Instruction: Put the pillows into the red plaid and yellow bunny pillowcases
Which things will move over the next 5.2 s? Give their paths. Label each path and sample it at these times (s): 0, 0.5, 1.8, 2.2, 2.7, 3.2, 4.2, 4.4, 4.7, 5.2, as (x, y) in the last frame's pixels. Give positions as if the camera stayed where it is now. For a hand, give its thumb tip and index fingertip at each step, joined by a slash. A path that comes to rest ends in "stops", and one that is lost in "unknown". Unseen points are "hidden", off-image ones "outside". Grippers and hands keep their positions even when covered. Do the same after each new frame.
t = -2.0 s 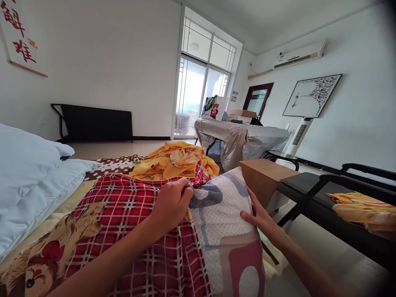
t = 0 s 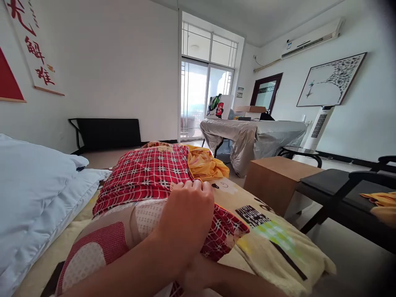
red plaid pillowcase: (152, 175) (120, 192) (121, 186) (124, 187) (119, 192) (117, 190) (109, 202) (115, 202) (122, 195) (123, 192)
white pillow with pink and blue pattern: (118, 239) (150, 233) (143, 229) (155, 221) (146, 225) (143, 234) (124, 254) (90, 275) (136, 244) (140, 235)
left hand: (199, 196)/(204, 200) (128, 226)/(134, 218) (112, 210)/(110, 222) (123, 219)/(117, 234) (108, 222)/(113, 222) (111, 217)/(116, 218) (129, 221)/(135, 224) (138, 227)/(145, 230) (122, 219)/(128, 219) (102, 225)/(106, 230)

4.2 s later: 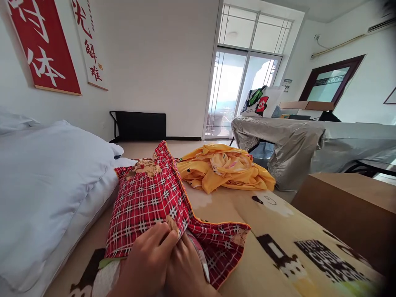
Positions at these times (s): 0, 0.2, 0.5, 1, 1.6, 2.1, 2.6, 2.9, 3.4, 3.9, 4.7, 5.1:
red plaid pillowcase: (148, 206) (154, 206) (158, 195) (158, 192) (166, 186) (175, 188) (173, 191) (178, 191) (183, 198) (176, 202) (158, 204) (159, 224)
white pillow with pink and blue pattern: (158, 268) (122, 278) (169, 256) (176, 251) (177, 240) (199, 239) (203, 222) (220, 226) (219, 239) (196, 265) (168, 266) hidden
left hand: (172, 240)/(179, 245) (182, 249)/(189, 254) (158, 226)/(163, 226) (138, 227)/(140, 233) (149, 216)/(144, 223) (169, 233)/(167, 246) (173, 238)/(172, 251) (172, 243)/(173, 254) (169, 246)/(165, 262) (150, 249)/(146, 253) (158, 228)/(166, 228) (209, 284)/(200, 289)
right hand: (156, 251)/(153, 233) (162, 248)/(157, 235) (190, 235)/(182, 224) (147, 284)/(138, 270) (175, 229)/(172, 226) (183, 225)/(179, 224) (199, 209)/(197, 213) (220, 212)/(217, 213) (183, 221)/(177, 217) (226, 227)/(232, 228) (161, 269)/(162, 246) (179, 253)/(170, 258)

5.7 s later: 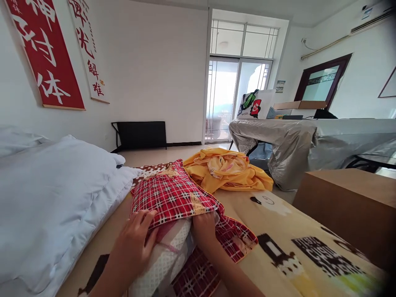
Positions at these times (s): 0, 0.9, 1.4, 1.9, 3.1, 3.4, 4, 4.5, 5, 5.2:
red plaid pillowcase: (170, 198) (172, 196) (173, 197) (176, 205) (167, 208) (168, 211) (172, 188) (167, 185) (164, 190) (165, 204)
white pillow with pink and blue pattern: hidden (182, 233) (191, 237) (212, 229) (201, 238) (202, 230) (181, 212) (179, 211) (180, 219) (185, 231)
left hand: (153, 226)/(159, 215) (141, 220)/(144, 216) (160, 232)/(155, 249) (150, 254)/(147, 270) (166, 238)/(168, 251) (171, 243)/(173, 256) (143, 221)/(148, 199) (139, 218)/(142, 197) (146, 229)/(149, 205) (150, 258)/(157, 230)

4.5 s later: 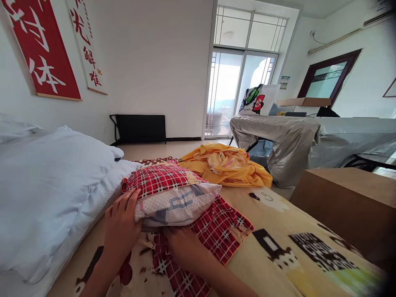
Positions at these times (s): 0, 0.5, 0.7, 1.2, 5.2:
red plaid pillowcase: (166, 180) (163, 184) (164, 199) (167, 201) (171, 236)
white pillow with pink and blue pattern: (178, 206) (178, 214) (184, 226) (191, 213) (172, 217)
left hand: (137, 212)/(140, 191) (144, 223)/(147, 199) (147, 253)/(155, 225) (166, 245)/(162, 253) (134, 212)/(124, 228)
right hand: (172, 242)/(163, 234) (177, 252)/(177, 258) (185, 241)/(183, 250) (185, 226)/(184, 231) (201, 215)/(201, 220)

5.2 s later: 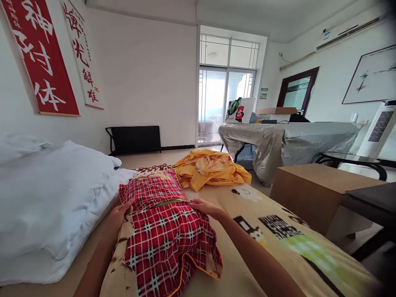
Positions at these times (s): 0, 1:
red plaid pillowcase: (164, 219) (196, 174)
white pillow with pink and blue pattern: (164, 204) (196, 174)
left hand: (136, 199)/(129, 213) (129, 191)/(112, 189)
right hand: (187, 204)/(188, 209) (231, 101)/(222, 104)

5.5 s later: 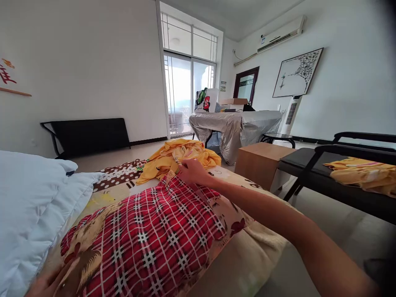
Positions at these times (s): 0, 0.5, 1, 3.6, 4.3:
red plaid pillowcase: (152, 235) (139, 233) (155, 220) (151, 197) (142, 202)
right hand: (180, 166)/(184, 174) (180, 178)/(179, 178) (175, 187)/(170, 183) unknown

